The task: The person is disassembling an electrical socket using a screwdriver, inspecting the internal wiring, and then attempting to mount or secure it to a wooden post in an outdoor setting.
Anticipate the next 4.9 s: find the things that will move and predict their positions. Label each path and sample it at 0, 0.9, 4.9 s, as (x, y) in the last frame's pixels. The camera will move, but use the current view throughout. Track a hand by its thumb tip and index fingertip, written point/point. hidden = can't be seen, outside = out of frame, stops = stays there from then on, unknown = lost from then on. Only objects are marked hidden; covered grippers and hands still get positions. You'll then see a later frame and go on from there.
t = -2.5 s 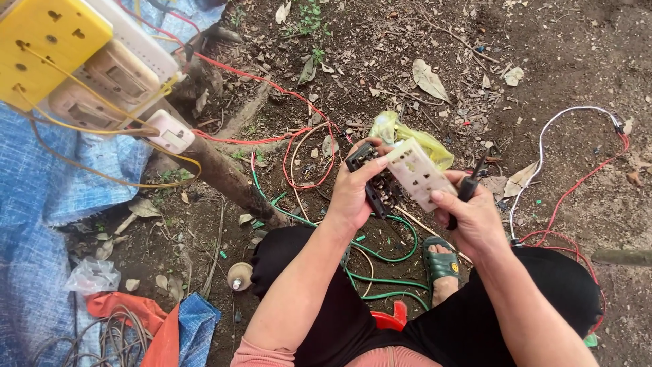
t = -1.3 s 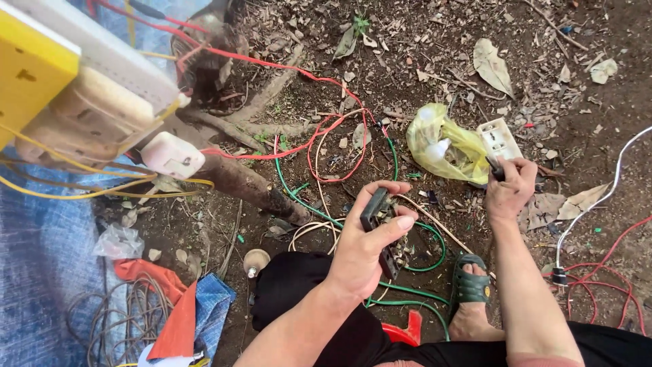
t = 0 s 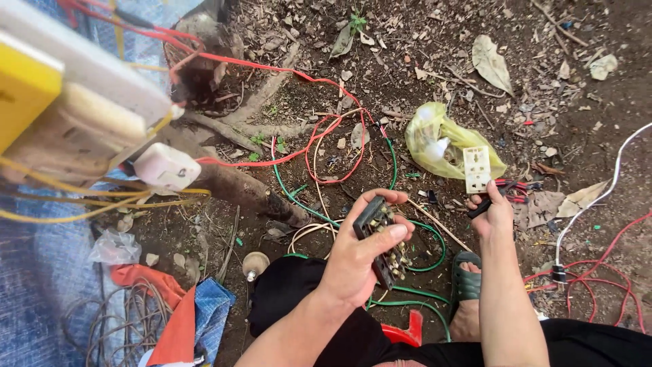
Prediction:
white socket faceplate: (477, 169) (499, 233) hidden
black socket base: (380, 243) (422, 240) hidden
black-handled screwdriver: (481, 206) (537, 275) (440, 174)
left hand: (404, 230)/(395, 199) (449, 226)/(448, 187) unknown
right hand: (488, 180)/(487, 181) (526, 271)/(518, 257) (438, 177)/(432, 172)

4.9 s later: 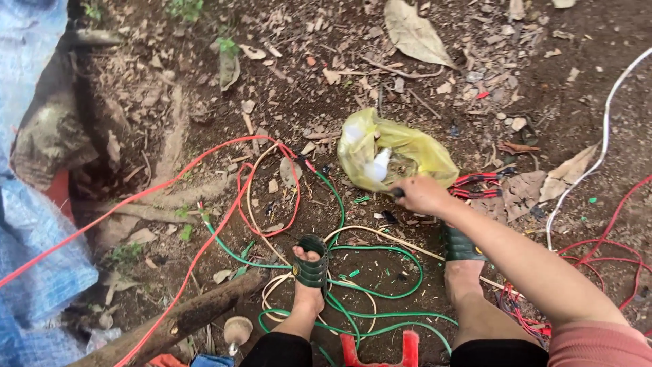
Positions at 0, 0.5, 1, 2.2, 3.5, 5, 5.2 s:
black-handled screwdriver: (399, 192) (400, 188) (407, 361) outside outside outside outside
right hand: (397, 198)/(390, 189) (397, 196)/(390, 183) outside/(361, 338) outside outside outside outside

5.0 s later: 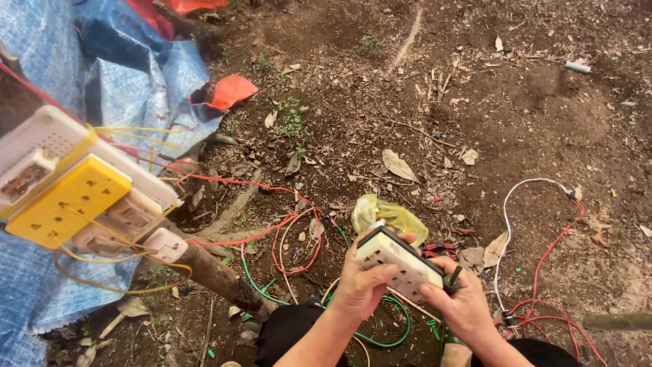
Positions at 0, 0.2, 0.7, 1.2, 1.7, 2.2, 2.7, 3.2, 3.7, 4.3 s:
white socket faceplate: (397, 265) (407, 267) (415, 269) (415, 254) (416, 255) (412, 270) (411, 267) (384, 247) (404, 244) (402, 238)
black socket base: (404, 250) (414, 255) (416, 249) (413, 234) (412, 236) (406, 251) (401, 249) (400, 239) (386, 215) (400, 221)
black-handled screwdriver: (451, 282) (459, 288) (468, 271) (466, 263) (468, 264) (457, 264) (456, 259) (435, 280) (455, 264) (453, 255)
left hand: (396, 270)/(396, 233) (393, 277)/(386, 222) (400, 271)/(396, 240) (399, 270)/(391, 234) (401, 271)/(396, 234) (415, 292)/(415, 257) (423, 290)/(419, 258) (397, 268)/(401, 243) (405, 269)/(397, 227) (385, 246)/(373, 210)
right hand: (421, 286)/(422, 269) (423, 291)/(426, 267) (440, 270)/(432, 260) (444, 258)/(435, 255) (441, 263)/(434, 246) (429, 272)/(420, 248) (429, 262)/(426, 247) (399, 285)/(412, 263) (431, 266)/(425, 254) (431, 254)/(424, 242)

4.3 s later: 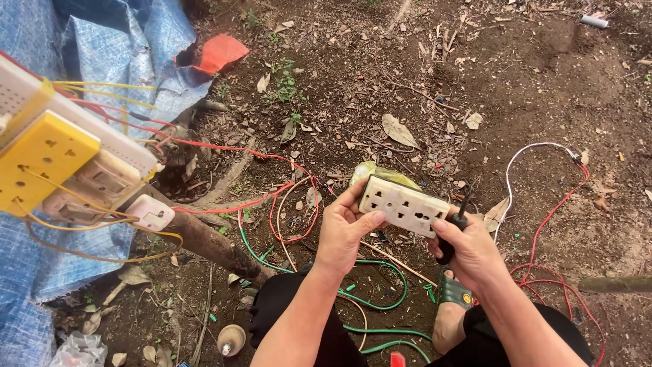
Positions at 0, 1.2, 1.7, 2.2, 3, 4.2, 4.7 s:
white socket faceplate: (403, 207) (234, 284) (140, 244) outside outside outside (137, 205)
black socket base: (401, 189) (219, 267) (116, 224) outside outside outside (120, 180)
black-handled screwdriver: (456, 223) (290, 253) (214, 206) outside outside (290, 194) (287, 182)
left hand: (385, 215)/(372, 178) (217, 345)/(175, 289) (112, 299)/(54, 248) outside outside outside (123, 230)/(95, 209)
right hand: (433, 223)/(426, 211) (269, 271)/(265, 260) (194, 227)/(180, 216) outside (16, 20)/(15, 1) (282, 204)/(271, 185) (270, 192)/(238, 167)

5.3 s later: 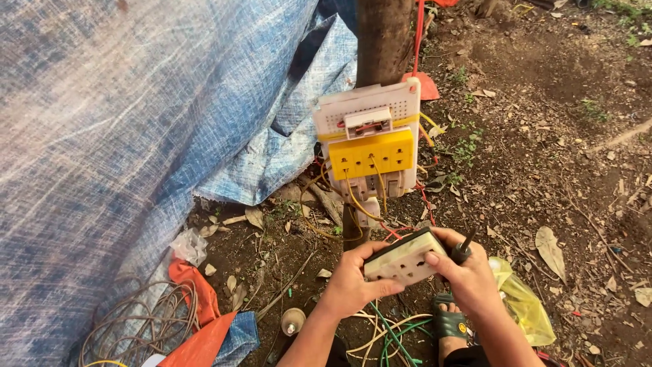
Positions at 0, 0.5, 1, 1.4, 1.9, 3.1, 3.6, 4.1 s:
white socket faceplate: (405, 260) (408, 253) (405, 257) (460, 324) (470, 346) hidden outside (451, 360)
black socket base: (397, 245) (398, 238) (401, 231) (462, 305) (473, 324) hidden outside (459, 346)
black-handled screwdriver: (461, 253) (451, 252) (473, 262) (465, 244) (446, 237) (497, 223) (495, 224) (472, 228)
left hand: (403, 288)/(396, 251) (408, 285)/(405, 251) (414, 287)/(406, 260) (448, 350)/(441, 314) (456, 366)/(446, 330) outside outside (432, 366)/(454, 336)
right hand: (427, 255)/(423, 234) (419, 260)/(418, 243) (448, 250)/(440, 245) (442, 232)/(434, 229) (422, 231)/(417, 225) (478, 206)/(476, 200) (474, 208)/(471, 202) (448, 216)/(442, 212)

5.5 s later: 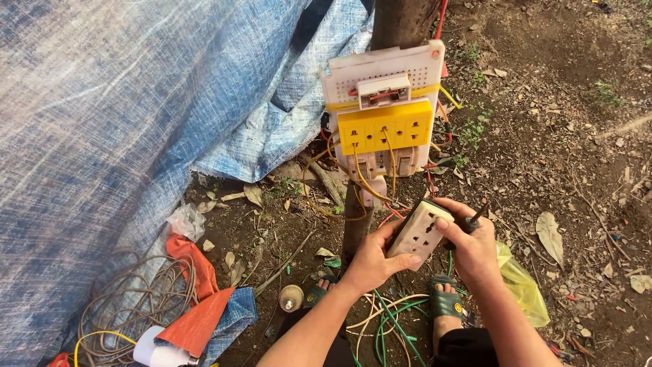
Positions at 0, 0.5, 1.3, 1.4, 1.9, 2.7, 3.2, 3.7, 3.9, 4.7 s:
white socket faceplate: (420, 234) (417, 232) (412, 246) (413, 245) (418, 239) (407, 256) (444, 250) (482, 306) (474, 310) (495, 302)
black socket base: (405, 222) (404, 221) (399, 227) (401, 224) (404, 222) (409, 222) (465, 259) hidden hidden hidden
black-handled screwdriver: (470, 224) (466, 222) (457, 231) (461, 229) (470, 232) (459, 238) (506, 256) (487, 335) (482, 337) (570, 198)
left hand: (422, 263)/(414, 225) (417, 255)/(409, 222) (417, 261)/(412, 226) (415, 258)/(411, 221) (421, 268)/(417, 232) (422, 274)/(412, 240) (406, 273)/(400, 228) (403, 282)/(408, 253) (397, 280)/(401, 253) (299, 125)/(288, 106)
right hand: (430, 224)/(432, 201) (430, 221)/(432, 199) (422, 236)/(422, 213) (424, 235)/(424, 212) (440, 231)/(439, 208) (431, 238)/(421, 218) (486, 254)/(483, 246) (501, 315)/(498, 320) (491, 316)/(493, 323) (536, 185)/(538, 167)

